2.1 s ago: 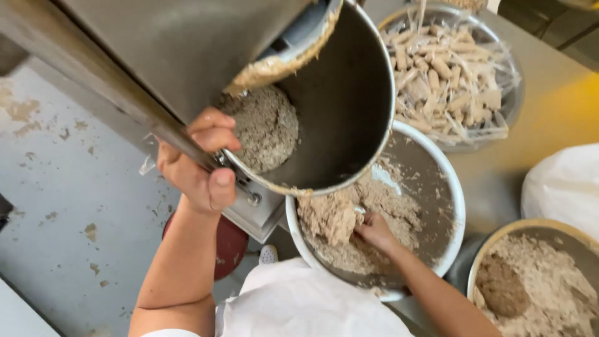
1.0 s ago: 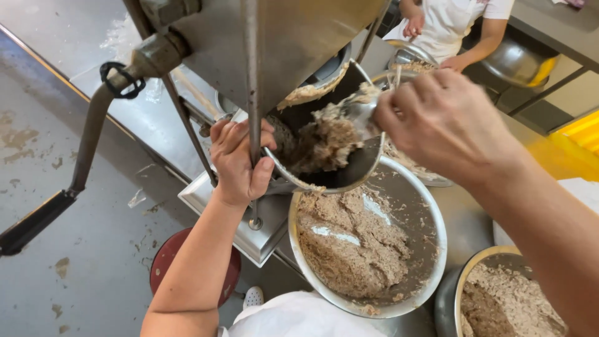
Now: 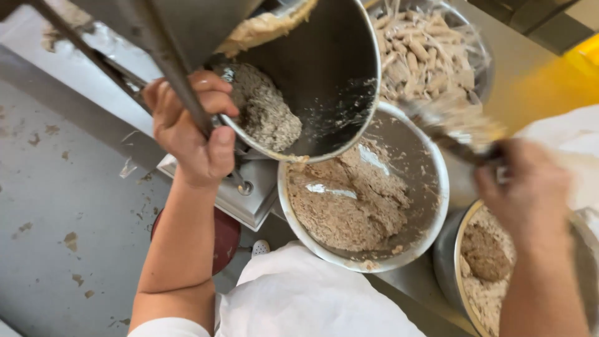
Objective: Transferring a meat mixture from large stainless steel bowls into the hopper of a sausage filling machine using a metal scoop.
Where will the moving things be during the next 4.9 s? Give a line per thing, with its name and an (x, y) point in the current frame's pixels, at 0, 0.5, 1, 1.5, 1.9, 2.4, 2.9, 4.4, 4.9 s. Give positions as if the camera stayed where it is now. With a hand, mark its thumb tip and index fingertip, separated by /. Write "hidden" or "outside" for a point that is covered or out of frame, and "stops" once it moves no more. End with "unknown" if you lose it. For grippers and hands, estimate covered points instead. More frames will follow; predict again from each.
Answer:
metal scoop: (461, 139) (387, 196) (347, 219) (331, 200) (416, 181) (365, 69) (326, 81) (374, 133) (342, 189)
left hand: (220, 127)/(233, 113) (218, 130)/(228, 110) (215, 133)/(221, 110) (213, 133)/(228, 122) (209, 133)/(231, 123) (209, 125)/(230, 115) (210, 121)/(232, 112) (224, 136)/(230, 119) (217, 121)/(229, 121)
right hand: (481, 169)/(489, 155) (413, 204)/(405, 193) (349, 231)/(344, 226) (338, 203)/(340, 204) (429, 194)/(419, 195) (429, 60)/(366, 29) (357, 67)/(325, 39) (384, 132)/(377, 121) (346, 196)/(344, 194)

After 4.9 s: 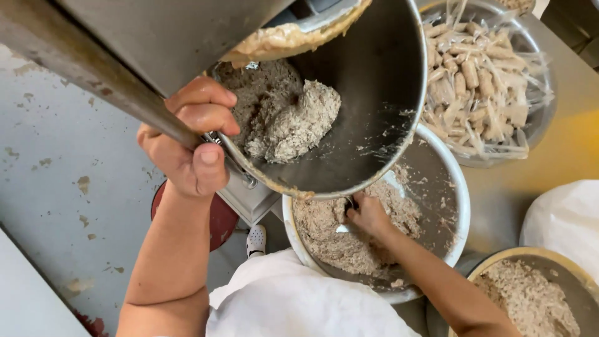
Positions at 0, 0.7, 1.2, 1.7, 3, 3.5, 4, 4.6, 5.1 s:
metal scoop: (349, 204) (327, 220) (529, 184) (396, 84) (349, 239) (338, 237) (323, 215) (379, 234) (336, 101)
left hand: (209, 145)/(232, 134) (202, 152)/(235, 137) (204, 154)/(237, 133) (199, 154)/(236, 135) (208, 145)/(238, 128) (203, 149)/(238, 132) (205, 150)/(238, 132) (202, 149)/(236, 134) (196, 154)/(236, 136)
right hand: (352, 212)/(350, 209) (329, 230)/(332, 236) (526, 222)/(514, 219) (476, 110)/(439, 25) (363, 249)/(358, 243) (343, 255)/(337, 256) (329, 230)/(330, 228) (387, 248)/(380, 245) (400, 130)/(340, 63)

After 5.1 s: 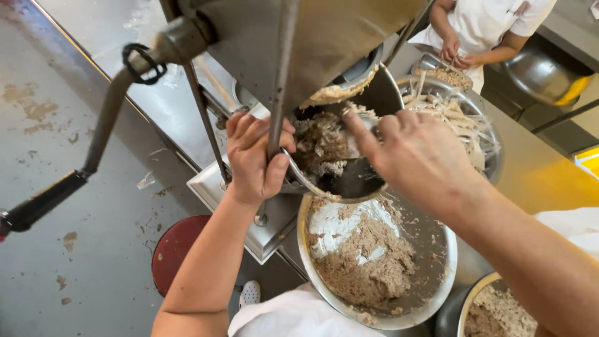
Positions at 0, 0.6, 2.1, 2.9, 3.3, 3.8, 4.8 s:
metal scoop: (351, 136) (430, 231) (380, 250) (353, 255) (356, 248) (332, 253) (387, 113)
right hand: (395, 154)/(353, 111) (445, 219)/(462, 252) (395, 253)/(395, 245) (367, 266)/(360, 253) (358, 239)/(357, 240) (337, 261)/(342, 242) (413, 141)/(384, 104)

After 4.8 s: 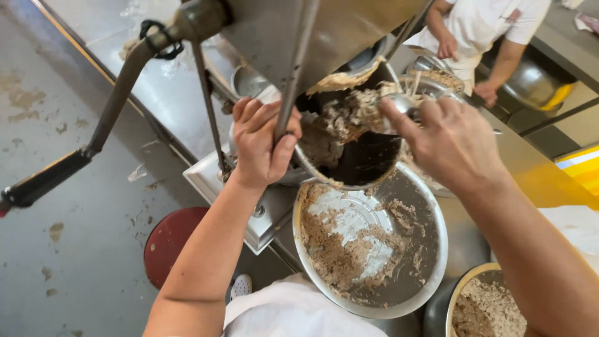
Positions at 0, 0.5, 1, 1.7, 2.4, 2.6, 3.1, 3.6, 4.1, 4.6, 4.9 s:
metal scoop: (388, 108) (385, 107) (428, 221) (369, 271) (372, 235) (347, 271) (355, 246) (324, 252) (346, 238) (405, 133) (404, 139)
right hand: (412, 134)/(386, 98) (404, 119)/(381, 92) (455, 246)/(454, 215) (388, 274)/(379, 260) (385, 244)/(385, 229) (366, 278)/(360, 255) (365, 256)/(360, 251) (325, 258)/(330, 249) (358, 252)/(352, 246) (443, 159)/(432, 117) (432, 158)/(419, 118)

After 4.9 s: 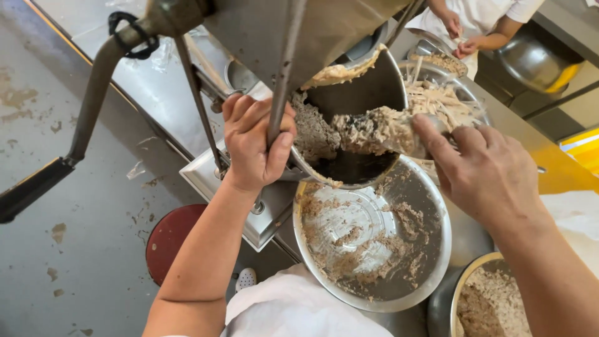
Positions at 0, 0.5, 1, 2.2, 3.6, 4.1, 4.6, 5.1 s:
metal scoop: (402, 134) (410, 118) (488, 110) (347, 218) hidden hidden (361, 225) (331, 245)
right hand: (432, 153)/(419, 111) (438, 127)/(422, 98) (500, 149)/(522, 105) (342, 222)/(344, 209) (362, 197)/(359, 203) (363, 208)/(364, 213) (362, 227)/(358, 217) (345, 263)/(341, 248)

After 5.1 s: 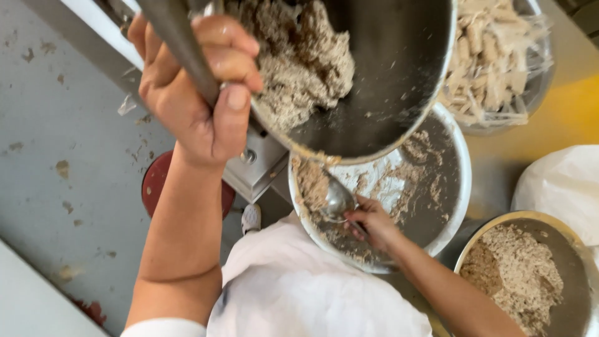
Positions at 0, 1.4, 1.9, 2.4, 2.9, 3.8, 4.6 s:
metal scoop: (332, 197) (407, 138) (406, 220) (342, 225) (366, 196) (348, 183) (494, 174)
left hand: (235, 82)/(260, 84) (236, 71)/(262, 81) (233, 81)/(252, 68) (226, 83)/(241, 72) (233, 80)/(255, 76) (232, 79)/(247, 90) (233, 71)/(258, 86)
right hand: (346, 217)/(343, 200) (426, 155)/(406, 135) (435, 227)/(425, 218) (365, 239)/(361, 223) (391, 212)/(387, 185) (360, 174)/(359, 174) (493, 205)/(496, 170)

